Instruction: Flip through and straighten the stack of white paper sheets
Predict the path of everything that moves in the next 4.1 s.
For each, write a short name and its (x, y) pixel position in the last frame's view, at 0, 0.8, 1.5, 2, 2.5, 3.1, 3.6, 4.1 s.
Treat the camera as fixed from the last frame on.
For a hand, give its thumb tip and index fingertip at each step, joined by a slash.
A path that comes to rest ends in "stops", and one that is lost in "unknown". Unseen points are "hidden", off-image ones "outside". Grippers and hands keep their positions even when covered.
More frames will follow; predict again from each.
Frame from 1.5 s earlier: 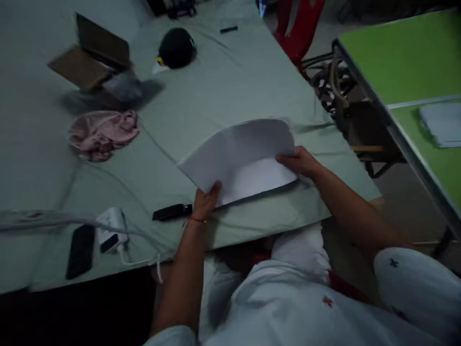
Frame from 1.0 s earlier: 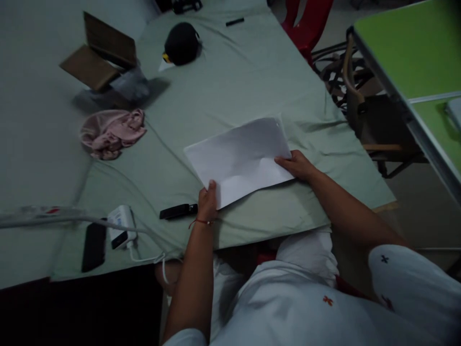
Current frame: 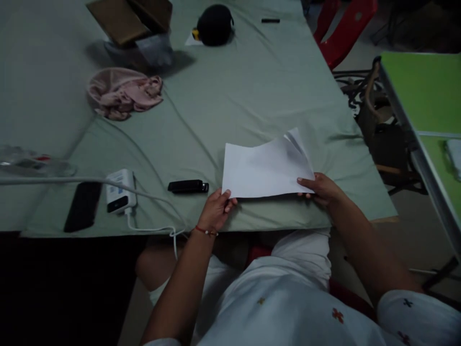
stack of white paper sheets: (268, 169) (249, 161) (240, 161) (286, 172) (272, 161) (271, 150) (274, 148) (275, 148)
left hand: (237, 188)/(231, 193) (189, 201)/(185, 179) (200, 205)/(198, 179) (216, 194)/(217, 187) (246, 174)/(243, 180) (240, 177)/(236, 172) stops
right hand: (292, 181)/(297, 181) (274, 174)/(281, 175) (265, 166)/(270, 168) (317, 183)/(320, 187) (305, 166)/(304, 165) (305, 146)/(308, 155) (310, 142)/(315, 153) (309, 143)/(313, 154)

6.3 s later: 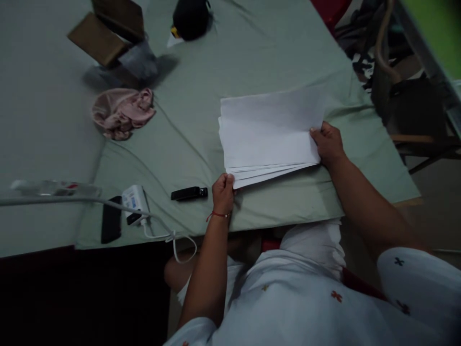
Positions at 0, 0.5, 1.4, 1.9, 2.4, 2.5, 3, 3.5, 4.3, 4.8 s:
stack of white paper sheets: (272, 135) (269, 141) (267, 141) (267, 141) (269, 132) (268, 131) (264, 118) (268, 146) (261, 151) (268, 144)
left hand: (232, 172)/(234, 183) (232, 174)/(228, 175) (229, 172)/(230, 181) (224, 173)/(229, 181) (242, 180)/(235, 175) (241, 178)/(233, 175) (239, 180)/(229, 170) (229, 163)/(223, 162) (235, 170)/(226, 163) (239, 173)/(230, 162)
right hand: (308, 126)/(308, 130) (304, 131)/(304, 133) (305, 131)/(304, 131) (306, 131)/(304, 131) (308, 128)/(307, 128) (307, 129)/(307, 130) (313, 125)/(308, 118) (307, 129)/(306, 126) (298, 144)/(300, 143) (298, 146)/(302, 135)

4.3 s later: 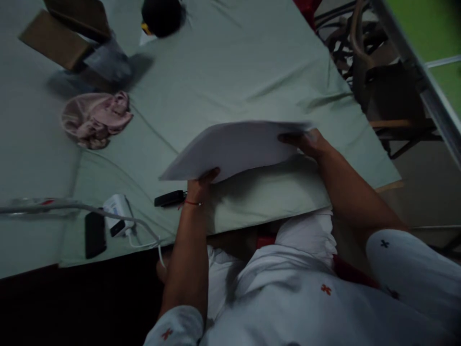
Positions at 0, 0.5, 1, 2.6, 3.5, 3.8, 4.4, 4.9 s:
stack of white paper sheets: (243, 149) (250, 141) (246, 140) (250, 138) (246, 134) (249, 136) (245, 140) (243, 139)
left hand: (220, 171)/(211, 164) (224, 173)/(215, 162) (222, 167)/(216, 159) (223, 168)/(214, 157) (234, 177)/(228, 175) (236, 182)/(230, 180) (230, 180)/(224, 171) (224, 173)/(221, 182)

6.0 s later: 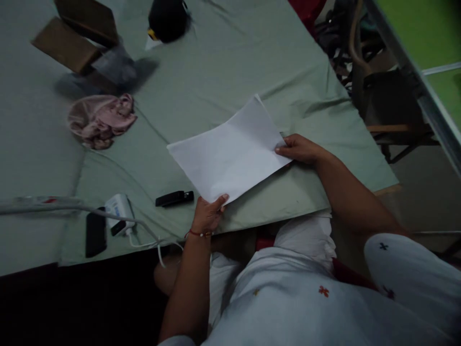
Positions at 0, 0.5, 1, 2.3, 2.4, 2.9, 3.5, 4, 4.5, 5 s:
stack of white paper sheets: (232, 154) (239, 143) (242, 148) (216, 155) (216, 155) (217, 158) (242, 130) (241, 136) (245, 133) (248, 128)
left hand: (232, 195)/(221, 182) (224, 188)/(218, 188) (221, 194)/(213, 193) (192, 216)/(177, 194) (193, 216)/(179, 194) (194, 215)/(179, 196) (211, 167)/(221, 169) (225, 175)/(226, 180) (228, 179)/(223, 175) (224, 176)/(224, 178)
right hand: (274, 156)/(278, 156) (272, 149)/(280, 148) (269, 149)/(277, 151) (241, 158)/(245, 162) (240, 158)/(245, 162) (245, 155)/(256, 161) (279, 138)/(289, 144) (281, 129)/(282, 134) (283, 126)/(283, 130) (286, 124)/(287, 128)

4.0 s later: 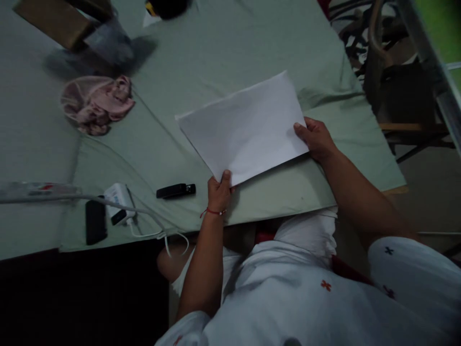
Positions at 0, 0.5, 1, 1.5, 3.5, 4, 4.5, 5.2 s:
stack of white paper sheets: (246, 128) (252, 125) (254, 120) (257, 121) (245, 152) (250, 135) (256, 152) (254, 134)
left hand: (228, 168)/(229, 173) (232, 172)/(226, 168) (228, 169)/(227, 171) (231, 174)/(224, 174) (228, 169)/(224, 167) (234, 169)/(227, 166) (231, 179)/(224, 177) (243, 179)/(233, 184)
right hand: (290, 122)/(290, 128) (293, 120)/(290, 124) (296, 117)/(295, 121) (298, 114)/(295, 120) (290, 142)/(295, 142) (287, 138)/(290, 127) (292, 127)/(291, 132) (293, 125)/(292, 131)

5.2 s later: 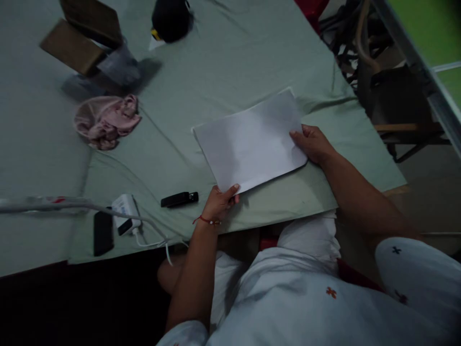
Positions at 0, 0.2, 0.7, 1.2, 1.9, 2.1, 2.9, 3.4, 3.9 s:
stack of white paper sheets: (252, 141) (254, 143) (253, 139) (253, 145) (240, 152) (241, 152) (248, 147) (230, 152) (223, 160)
left hand: (243, 185)/(234, 191) (243, 189)/(233, 191) (246, 187)/(234, 186) (247, 193)/(236, 187) (233, 191)/(228, 195) (231, 191)/(230, 197) (222, 196)/(216, 196) (179, 217)/(177, 211) (191, 216)/(177, 193)
right hand: (288, 132)/(288, 137) (288, 131)/(290, 140) (291, 133)/(290, 135) (291, 129)/(294, 139) (280, 154)/(291, 160) (281, 154)/(286, 156) (276, 155)/(288, 155) (257, 160)/(268, 159) (247, 169)/(254, 168)

